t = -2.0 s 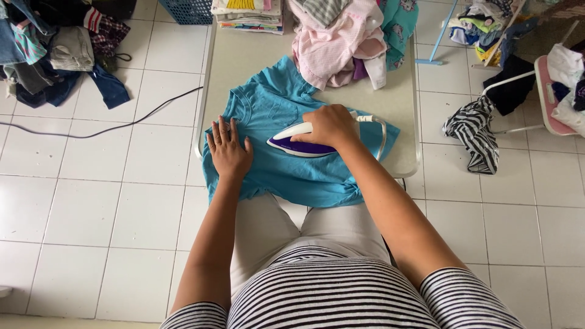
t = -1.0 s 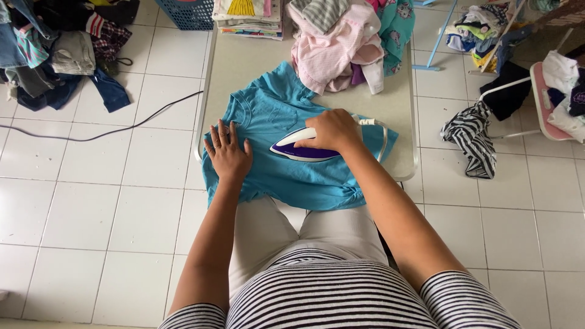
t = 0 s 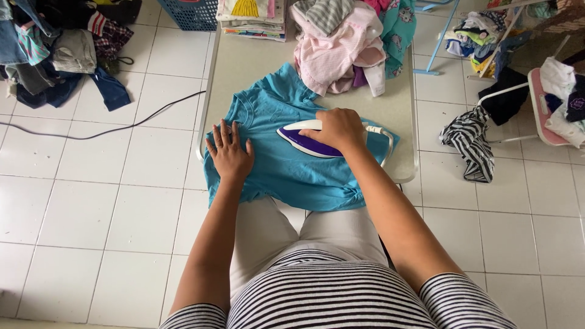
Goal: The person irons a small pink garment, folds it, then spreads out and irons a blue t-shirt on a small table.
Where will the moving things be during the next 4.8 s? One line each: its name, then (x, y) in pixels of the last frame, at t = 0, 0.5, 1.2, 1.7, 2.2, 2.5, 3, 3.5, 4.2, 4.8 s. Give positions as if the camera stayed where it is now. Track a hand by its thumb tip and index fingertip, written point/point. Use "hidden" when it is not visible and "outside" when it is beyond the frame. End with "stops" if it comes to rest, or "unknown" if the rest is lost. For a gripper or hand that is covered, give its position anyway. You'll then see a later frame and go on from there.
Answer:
right hand: (304, 130)/(322, 126) (307, 125)/(326, 123) (305, 142)/(324, 131) (307, 130)/(329, 127) (308, 128)/(329, 125) (307, 139)/(326, 131) (309, 140)/(326, 131) (308, 136)/(330, 130) (310, 137)/(331, 132) (308, 136)/(335, 131)

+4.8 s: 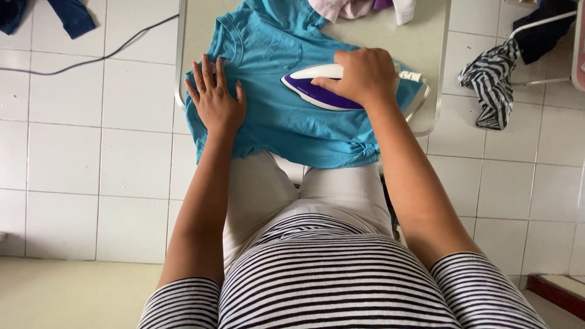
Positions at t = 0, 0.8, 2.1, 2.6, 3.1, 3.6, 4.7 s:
purple and white iron: (335, 87) (337, 80) (341, 80) (345, 78) (346, 75) stops
right hand: (312, 80)/(346, 73) (315, 68)/(351, 68) (322, 88)/(342, 77) (326, 87)/(348, 75) (327, 81)/(350, 69) (325, 74)/(351, 64) (325, 72)/(352, 65)

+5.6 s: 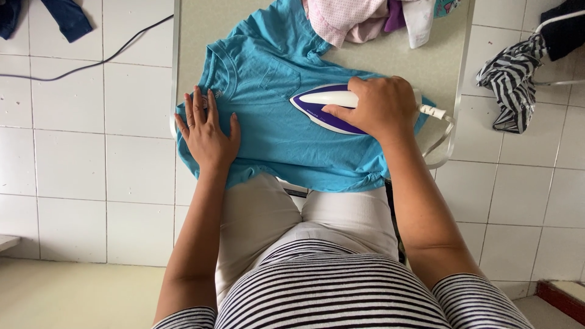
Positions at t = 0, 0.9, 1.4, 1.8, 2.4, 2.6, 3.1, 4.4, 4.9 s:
purple and white iron: (350, 107) (349, 104) (349, 101) (350, 99) (351, 98) (350, 103) (348, 100) (357, 123) (355, 131)
right hand: (326, 110)/(355, 97) (327, 105)/(357, 94) (328, 102)/(356, 91) (328, 100)/(359, 89) (324, 97)/(363, 87) (323, 115)/(358, 97) (325, 95)/(358, 86) (340, 112)/(369, 109) (341, 126)/(369, 118)

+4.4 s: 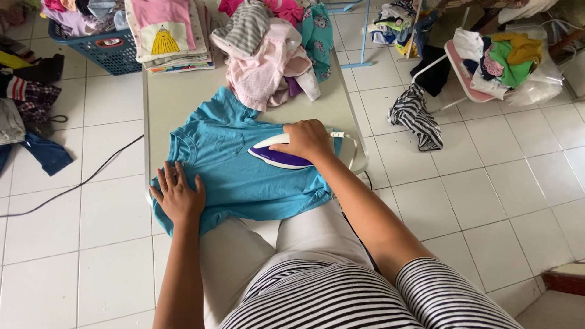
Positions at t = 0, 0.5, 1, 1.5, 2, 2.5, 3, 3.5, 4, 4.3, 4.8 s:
purple and white iron: (287, 151) (288, 156) (290, 155) (288, 157) (288, 156) (286, 151) (284, 151) (282, 147) (281, 143) (281, 157) (276, 158)
left hand: (197, 178)/(177, 163) (198, 180)/(177, 164) (198, 181)/(178, 166) (200, 183)/(180, 167) (200, 183)/(180, 167) (241, 159)/(236, 140) (240, 159)/(229, 140) (245, 163)/(225, 140) (255, 179)/(216, 145) (255, 190)/(216, 149) (254, 191)/(214, 151)
right hand: (272, 146)/(293, 140) (276, 155)/(295, 146) (277, 151)/(290, 139) (277, 153)/(295, 145) (272, 152)/(290, 146) (272, 151)/(290, 144) (273, 154)/(288, 145) (269, 146)/(287, 140) (266, 138)/(286, 136) (268, 160)/(283, 148) (264, 162)/(280, 150)

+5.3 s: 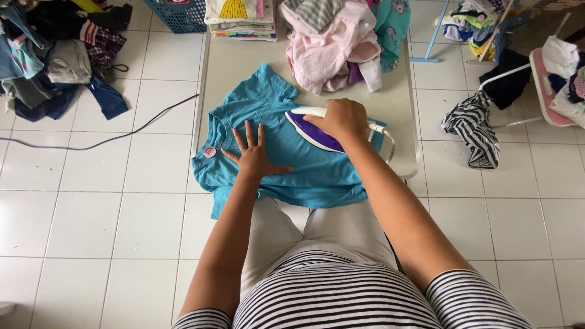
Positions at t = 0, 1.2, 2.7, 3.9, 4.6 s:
left hand: (294, 172)/(260, 125) (292, 167)/(263, 129) (271, 131)/(269, 112) (269, 129)/(257, 111) (267, 130)/(252, 111)

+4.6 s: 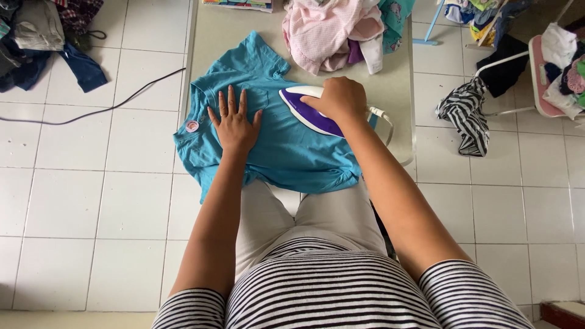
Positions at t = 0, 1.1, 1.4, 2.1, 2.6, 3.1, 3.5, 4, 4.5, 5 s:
purple and white iron: (318, 110) (356, 99) (418, 47) (416, 78) (433, 66) stops
blue t-shirt: (271, 129) (271, 129) (271, 129) (280, 137) (305, 146) (274, 163) (291, 161) (285, 45) (279, 151) (281, 152)
left hand: (260, 111)/(244, 90) (256, 118)/(239, 94) (249, 120)/(230, 102) (241, 133)/(229, 131) (249, 166)/(244, 174) (211, 157)/(207, 166) (215, 145)/(212, 153) (186, 57)/(193, 60) (201, 191)/(203, 182) (207, 194)/(202, 180)
right hand: (305, 99)/(326, 98) (342, 105)/(362, 108) (411, 66)/(409, 77) (405, 103)/(425, 95) (309, 163)/(328, 111) (339, 171)/(332, 163) (366, 164)/(360, 152) (393, 73)/(405, 63) (362, 178)/(355, 166) (359, 184)/(363, 169)

